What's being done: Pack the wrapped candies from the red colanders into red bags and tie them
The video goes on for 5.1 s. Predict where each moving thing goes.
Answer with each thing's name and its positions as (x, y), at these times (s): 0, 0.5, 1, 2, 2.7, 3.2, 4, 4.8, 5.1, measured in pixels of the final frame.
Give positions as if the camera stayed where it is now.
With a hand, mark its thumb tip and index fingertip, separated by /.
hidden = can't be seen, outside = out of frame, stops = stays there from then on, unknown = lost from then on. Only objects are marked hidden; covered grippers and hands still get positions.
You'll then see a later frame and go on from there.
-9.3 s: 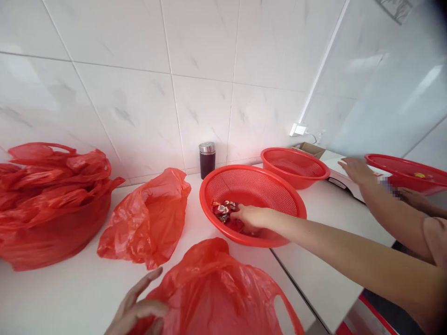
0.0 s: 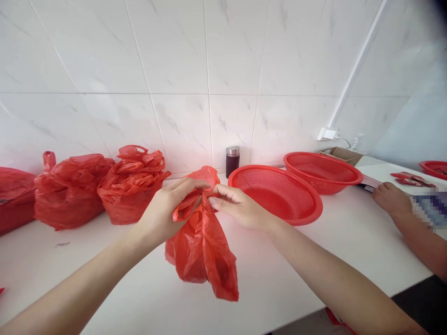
red plastic bag: (203, 249) (209, 244) (224, 270) (234, 273) (235, 270) (225, 267) (252, 260) (216, 270) (184, 287)
left hand: (199, 203)/(211, 192) (164, 209)/(168, 221) (214, 217)/(219, 222) (222, 236)/(219, 241) (220, 229)/(216, 234) (216, 219)/(211, 220) (238, 248)/(241, 250) (217, 238)/(215, 240) (188, 256)/(180, 254)
right hand: (208, 201)/(210, 208) (249, 219)/(250, 233) (232, 227)/(233, 237) (239, 255)/(247, 252) (243, 250)/(256, 258) (256, 291)/(268, 314) (295, 248)/(300, 243) (232, 256)/(228, 260) (215, 264)/(210, 266)

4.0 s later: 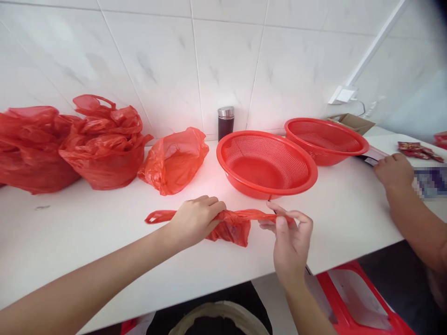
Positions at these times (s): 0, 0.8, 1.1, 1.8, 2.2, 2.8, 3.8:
red plastic bag: (229, 228) (186, 238) (152, 253) outside outside outside hidden
red plastic colander: (325, 140) (325, 140) (325, 140) (325, 140) (325, 140) (325, 140) (342, 123)
left hand: (218, 216)/(223, 217) (190, 207)/(190, 208) (155, 224)/(148, 222) outside unknown
right hand: (278, 217)/(283, 212) (209, 223)/(206, 226) (192, 230)/(189, 231) (185, 242)/(187, 244) (184, 243)/(187, 246) (188, 243)/(188, 247) (348, 137)/(357, 137)

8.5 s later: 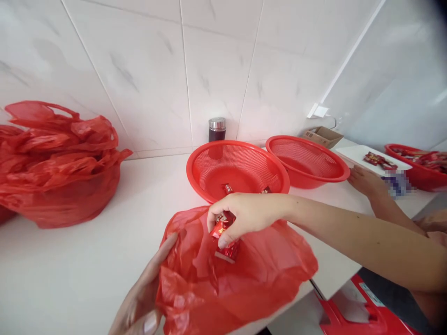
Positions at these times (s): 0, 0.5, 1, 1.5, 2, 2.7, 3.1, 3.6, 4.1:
red plastic bag: hidden (231, 293) (228, 283) (229, 274) (220, 282) (224, 278) (223, 278) (214, 289) (199, 289)
handful of red wrapped candies: (221, 226) (207, 293) stops
orange and dark red wrapped candies: (266, 191) (266, 191) (255, 197) (225, 182) (199, 252) (198, 259) stops
small red wrapped candy: (228, 189) (228, 189) (228, 189) (228, 189) (228, 189) (231, 196) (231, 185) (219, 231) (219, 231)
right hand: (222, 244)/(214, 230) (230, 245)/(203, 242) (261, 205)/(255, 199) (222, 191)/(223, 182) (209, 248)/(203, 249) (235, 204)/(228, 199) (220, 202)/(221, 190) (237, 227)/(226, 231) (245, 219)/(246, 214)

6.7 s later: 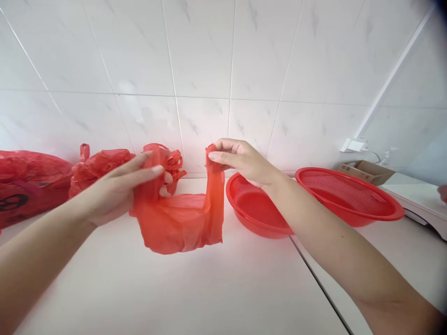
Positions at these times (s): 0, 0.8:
red plastic bag: (180, 219) (164, 227)
left hand: (175, 174)/(180, 171) (175, 168)/(185, 184)
right hand: (209, 157)/(210, 161) (188, 252)/(187, 231)

